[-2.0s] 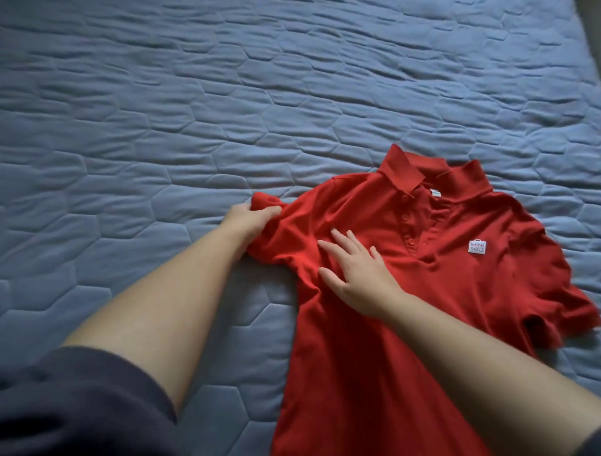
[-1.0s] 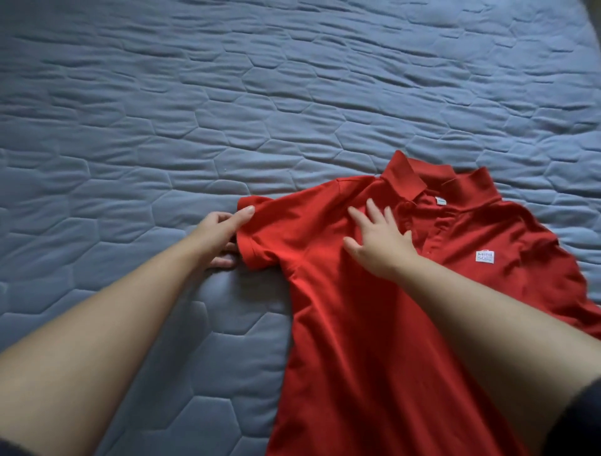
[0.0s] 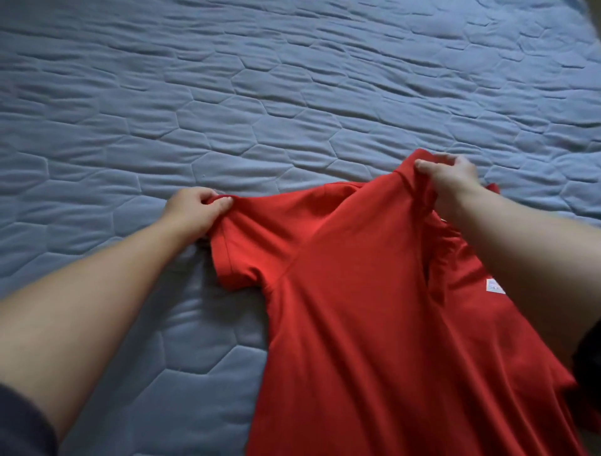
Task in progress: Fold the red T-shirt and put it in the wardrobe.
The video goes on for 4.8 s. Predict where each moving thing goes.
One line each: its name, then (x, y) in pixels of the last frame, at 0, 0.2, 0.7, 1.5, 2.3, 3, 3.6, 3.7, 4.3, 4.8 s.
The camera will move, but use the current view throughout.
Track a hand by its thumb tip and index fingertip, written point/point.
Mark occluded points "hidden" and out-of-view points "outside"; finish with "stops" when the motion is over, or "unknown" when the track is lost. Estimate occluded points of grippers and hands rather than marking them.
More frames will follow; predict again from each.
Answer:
red polo T-shirt: (408, 362) (411, 369) (408, 369) (427, 397) (436, 425) (400, 405) (425, 394) (414, 387) outside outside
left hand: (231, 197)/(228, 208) (236, 207)/(229, 214) (225, 206)/(209, 199) (584, 374)/(572, 350) (373, 295)/(379, 310) (259, 248)/(254, 254) (365, 246)/(337, 216) (378, 218)/(340, 203) (380, 214)/(426, 182) outside
right hand: (412, 164)/(421, 156) (382, 185)/(389, 190) (440, 171)/(445, 172) outside (522, 345)/(510, 324) (322, 273)/(325, 257) (510, 269)/(526, 261) (504, 245)/(526, 241) outside outside

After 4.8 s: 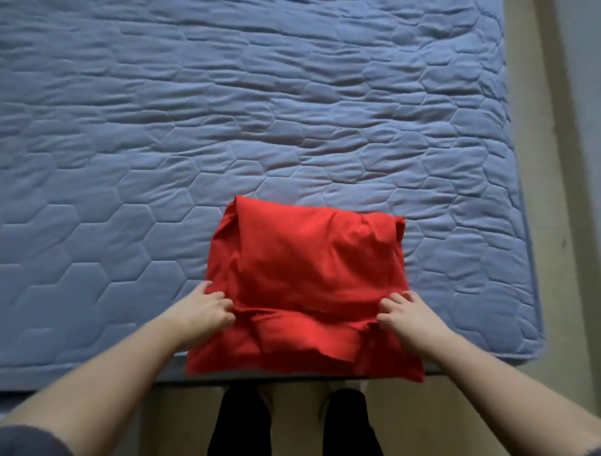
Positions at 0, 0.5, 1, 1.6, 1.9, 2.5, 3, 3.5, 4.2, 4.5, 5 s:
red polo T-shirt: (310, 287) (307, 285) (306, 288) (311, 271) (310, 241) (309, 236) (310, 239) (309, 239) (363, 235) (373, 237) (377, 246)
left hand: (217, 326)/(224, 325) (252, 302)/(225, 297) (243, 307)/(229, 301) (252, 196)/(238, 196) (254, 157)/(244, 146) (256, 260)/(266, 234) (258, 305)/(277, 285) (215, 245)/(207, 246) (364, 213)/(370, 204) (392, 251)/(396, 251) (371, 255)/(370, 259)
right hand: (390, 334)/(385, 330) (367, 301)/(391, 302) (365, 311)/(387, 303) (366, 210)/(380, 208) (366, 171)/(377, 153) (350, 261)/(345, 235) (367, 308)/(354, 281) (283, 275)/(284, 240) (395, 222)/(346, 219) (447, 258)/(401, 258) (410, 281)/(411, 282)

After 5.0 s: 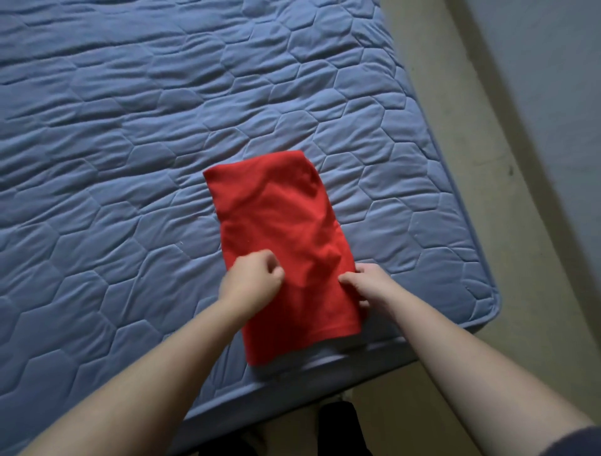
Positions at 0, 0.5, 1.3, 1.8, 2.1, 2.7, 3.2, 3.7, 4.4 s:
red polo T-shirt: (286, 254) (281, 253) (246, 254) hidden hidden hidden hidden hidden hidden
left hand: (278, 268)/(279, 272) (268, 208)/(250, 170) (157, 263)/(137, 154) unknown
right hand: (337, 279)/(337, 281) (314, 229)/(331, 217) (345, 243)/(371, 102) unknown

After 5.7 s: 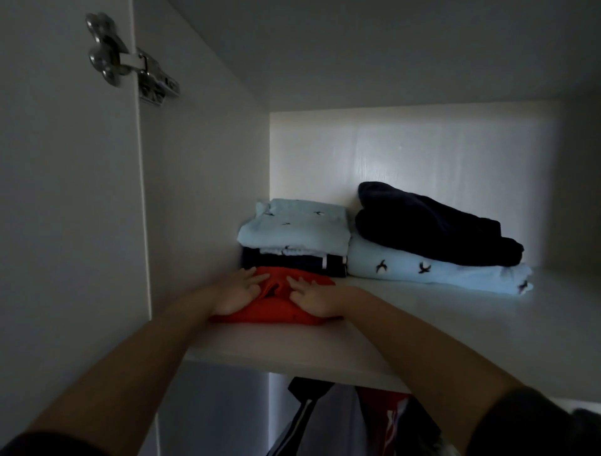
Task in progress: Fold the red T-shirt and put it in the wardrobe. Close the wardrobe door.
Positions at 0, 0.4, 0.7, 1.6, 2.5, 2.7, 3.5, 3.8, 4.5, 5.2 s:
white wardrobe door with black knob: (66, 273) (66, 273) (66, 273) (66, 273) (66, 273) (66, 273) outside outside (279, 378) (320, 412)
left hand: (260, 285)/(266, 271) (252, 288)/(264, 282) (223, 286)/(236, 284) (256, 299)/(257, 271) unknown
right hand: (286, 293)/(288, 277) (318, 295)/(300, 297) (327, 312)/(309, 312) (286, 291)/(296, 278) outside unknown

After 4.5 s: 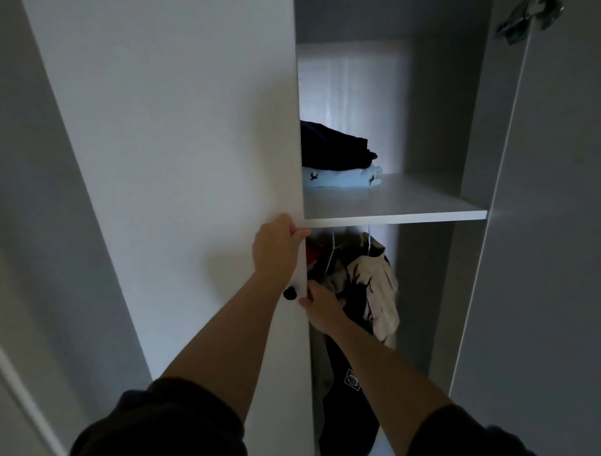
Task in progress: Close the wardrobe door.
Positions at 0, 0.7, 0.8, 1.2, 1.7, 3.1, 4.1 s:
white wardrobe door with black knob: (202, 226) (216, 223) (273, 257) stops
white wardrobe door with black knob: (545, 254) (545, 254) (545, 254) (545, 254) (521, 242) (406, 231) (400, 228)
left hand: (306, 225)/(292, 237) (310, 228)/(300, 235) (315, 256)/(308, 260) (535, 369)/(535, 378) outside (306, 238)/(287, 243) (293, 284)/(285, 275)
right hand: (300, 297)/(301, 290) (311, 299)/(313, 283) (336, 316)/(337, 295) outside outside (320, 286)/(318, 289) (329, 286)/(326, 268)

